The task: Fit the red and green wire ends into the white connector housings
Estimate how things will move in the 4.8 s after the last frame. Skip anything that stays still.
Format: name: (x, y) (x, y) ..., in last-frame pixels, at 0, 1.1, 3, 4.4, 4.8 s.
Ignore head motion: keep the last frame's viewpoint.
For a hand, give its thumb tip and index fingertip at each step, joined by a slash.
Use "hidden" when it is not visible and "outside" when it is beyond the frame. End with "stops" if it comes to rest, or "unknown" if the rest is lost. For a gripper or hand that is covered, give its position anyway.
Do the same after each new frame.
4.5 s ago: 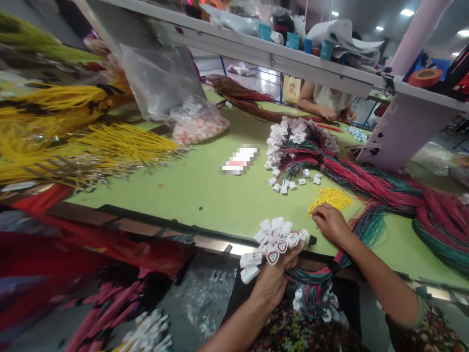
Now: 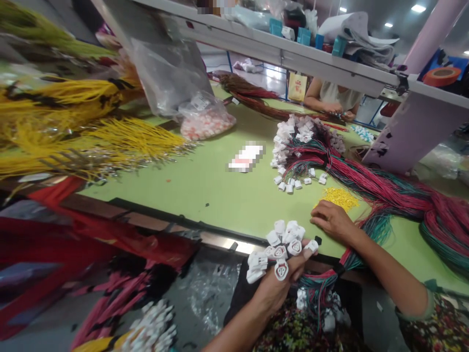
red and green wire bundle with white connectors: (284, 254) (284, 253) (292, 266) (292, 277) (288, 270)
left hand: (314, 249)/(314, 239) (312, 244)/(309, 244) (317, 260)/(315, 245) unknown
right hand: (312, 218)/(310, 220) (320, 239)/(320, 237) (328, 254)/(328, 255) (325, 262)/(322, 254) (343, 297)/(337, 302)

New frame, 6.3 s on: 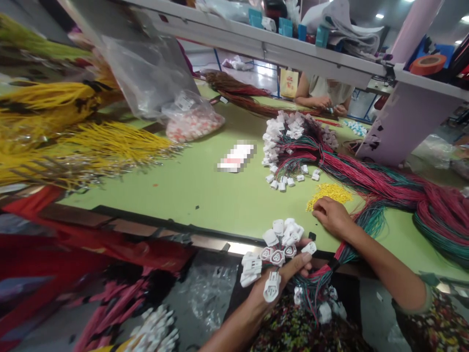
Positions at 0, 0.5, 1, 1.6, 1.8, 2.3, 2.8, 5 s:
red and green wire bundle with white connectors: (280, 254) (279, 256) (279, 255) (279, 253) (279, 252) (281, 249) (281, 250) (282, 273)
left hand: (310, 251)/(307, 243) (312, 251)/(308, 245) (309, 251)/(308, 243) (309, 247)/(309, 244) (309, 246)/(308, 247) (311, 242)/(313, 235) (312, 242)/(307, 258) unknown
right hand: (315, 212)/(314, 214) (319, 217)/(315, 218) (316, 219)/(315, 222) (321, 218)/(321, 219) (322, 222)/(321, 221) (315, 232)/(313, 230) (313, 233)/(308, 236) (324, 258)/(316, 256)

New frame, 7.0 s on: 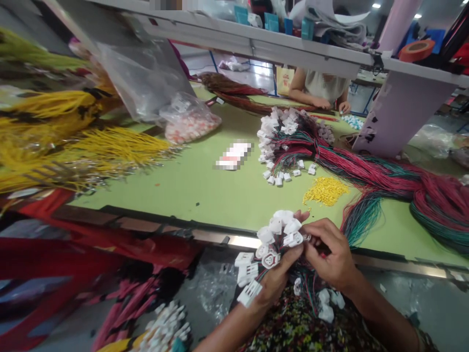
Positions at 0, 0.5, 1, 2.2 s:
right hand: (309, 243)/(300, 233) (308, 244)/(307, 242) (316, 213)/(310, 214) (309, 227)/(310, 231)

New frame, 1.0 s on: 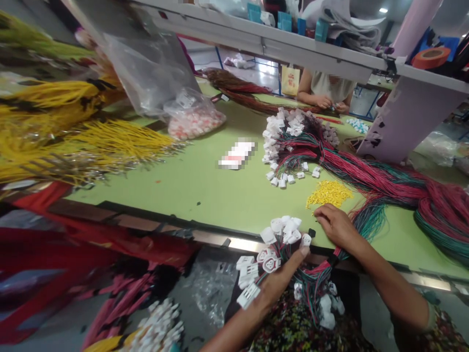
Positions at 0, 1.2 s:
left hand: (300, 250)/(302, 241) (306, 243)/(307, 253)
right hand: (319, 217)/(313, 218) (314, 233)/(314, 237)

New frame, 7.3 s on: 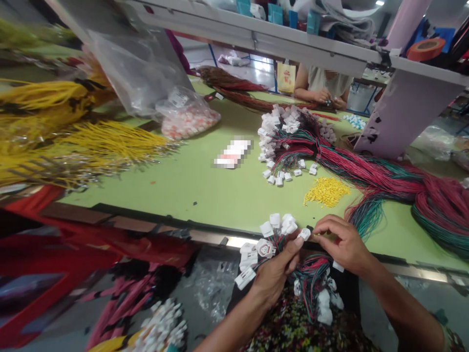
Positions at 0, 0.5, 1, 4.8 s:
red and green wire bundle with white connectors: (274, 247) (274, 249) (274, 251) (288, 270)
left hand: (304, 236)/(304, 241) (303, 237)/(302, 246) (306, 241)/(305, 240) (314, 266)/(310, 250)
right hand: (314, 235)/(311, 237) (315, 239)/(306, 235) (317, 238)/(316, 239) (321, 255)/(320, 243)

